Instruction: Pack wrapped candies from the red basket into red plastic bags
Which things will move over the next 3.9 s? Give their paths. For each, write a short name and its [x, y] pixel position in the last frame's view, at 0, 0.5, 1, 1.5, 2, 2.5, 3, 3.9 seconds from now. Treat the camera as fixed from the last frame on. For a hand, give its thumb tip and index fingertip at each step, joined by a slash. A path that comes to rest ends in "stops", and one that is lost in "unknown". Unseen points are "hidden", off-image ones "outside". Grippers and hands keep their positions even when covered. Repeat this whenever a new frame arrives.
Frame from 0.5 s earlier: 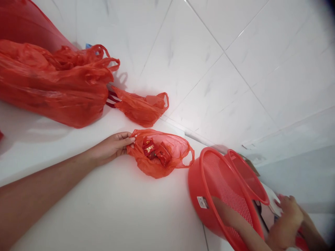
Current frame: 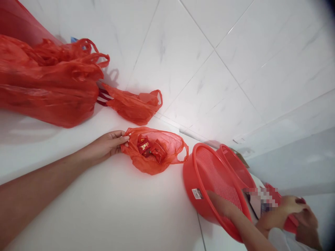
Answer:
red plastic bag: [153, 152] [153, 152] [151, 154] [153, 153] [148, 155] [146, 152] [145, 152] [152, 154]
handful of red wrapped candies: [145, 146] [145, 146] [145, 146] [145, 146] [145, 146] [145, 146] [143, 146] [153, 147]
left hand: [130, 137]/[130, 139] [129, 138]/[129, 141] [129, 138]/[129, 141] [129, 138]/[127, 140] [123, 128]/[115, 134] [116, 124]/[114, 131] [120, 133]/[120, 129] [146, 145]/[154, 143]

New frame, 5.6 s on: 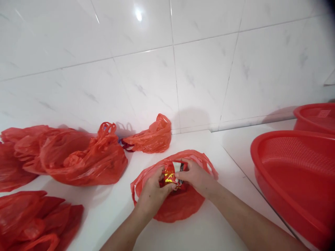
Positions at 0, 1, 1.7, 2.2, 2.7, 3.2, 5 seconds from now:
red plastic bag: [174, 190] [170, 189] [164, 192] [164, 192] [164, 192] [164, 192] [168, 197]
handful of red wrapped candies: [173, 178] [168, 173] [163, 179] [166, 183] [165, 181] [171, 186] [165, 187]
left hand: [174, 184]/[173, 169] [159, 178]/[161, 167] [166, 179]/[167, 174] [164, 180]/[168, 175] [160, 179]/[160, 182] [162, 186]/[165, 183] [153, 184]/[163, 178]

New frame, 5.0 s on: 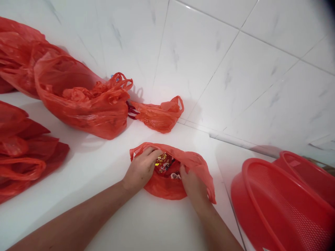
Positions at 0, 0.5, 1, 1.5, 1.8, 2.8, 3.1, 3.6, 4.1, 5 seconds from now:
handful of red wrapped candies: [164, 163] [166, 163] [169, 167] [169, 170] [165, 168] [161, 165] [160, 165] [164, 167] [163, 168] [167, 169]
left hand: [154, 156]/[164, 155] [160, 160]/[164, 155] [163, 166]/[168, 160] [156, 159]/[163, 157] [148, 157]/[154, 156] [150, 155]/[149, 159] [149, 154]/[152, 155] [158, 159]/[161, 161] [156, 160]/[161, 160] [162, 178]/[165, 173]
right hand: [181, 166]/[178, 166] [173, 181]/[179, 181] [181, 164]/[183, 170] [183, 160]/[180, 164] [177, 165]/[175, 161] [168, 171]/[168, 172] [168, 172]/[168, 174] [169, 173]/[168, 176] [168, 173]/[167, 175] [172, 179]/[168, 168]

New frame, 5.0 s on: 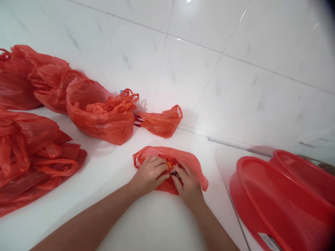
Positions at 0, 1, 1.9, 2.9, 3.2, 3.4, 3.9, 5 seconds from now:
red plastic bag: [171, 168] [174, 185] [181, 179] [173, 168] [175, 169] [174, 167] [176, 167] [177, 178]
handful of red wrapped candies: [172, 167] [173, 183] hidden hidden hidden hidden hidden hidden
left hand: [168, 175]/[170, 170] [138, 180]/[131, 160] [147, 139]/[147, 112] [168, 144]/[167, 143] [170, 143]/[169, 143] [166, 144]/[166, 143] [168, 145]/[169, 144] [187, 155]/[181, 151]
right hand: [176, 176]/[172, 167] [225, 231]/[238, 212] [238, 191]/[235, 173] [205, 147]/[197, 148] [200, 155]/[193, 148] [196, 151]/[192, 149] [202, 151]/[195, 146] [188, 152]/[188, 158]

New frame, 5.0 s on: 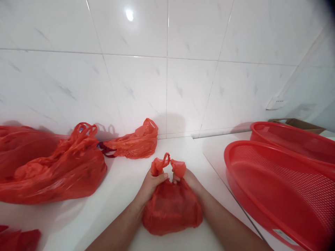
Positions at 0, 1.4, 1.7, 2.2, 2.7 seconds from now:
red plastic bag: [172, 206] [171, 214] [172, 214] [171, 213] [172, 211]
left hand: [170, 175]/[165, 171] [169, 175]/[168, 177] [179, 191]/[174, 169] [162, 168]/[167, 169] [170, 179]/[173, 177]
right hand: [172, 169]/[175, 175] [170, 177]/[162, 170] [172, 168]/[172, 174] [178, 167]/[170, 174] [171, 177]/[170, 168]

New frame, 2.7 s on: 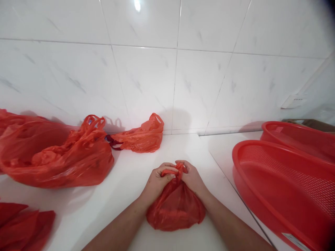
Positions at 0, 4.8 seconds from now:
red plastic bag: [175, 205] [157, 131]
left hand: [175, 174]/[178, 173] [152, 137]/[151, 131]
right hand: [176, 172]/[175, 164] [184, 169]/[178, 163]

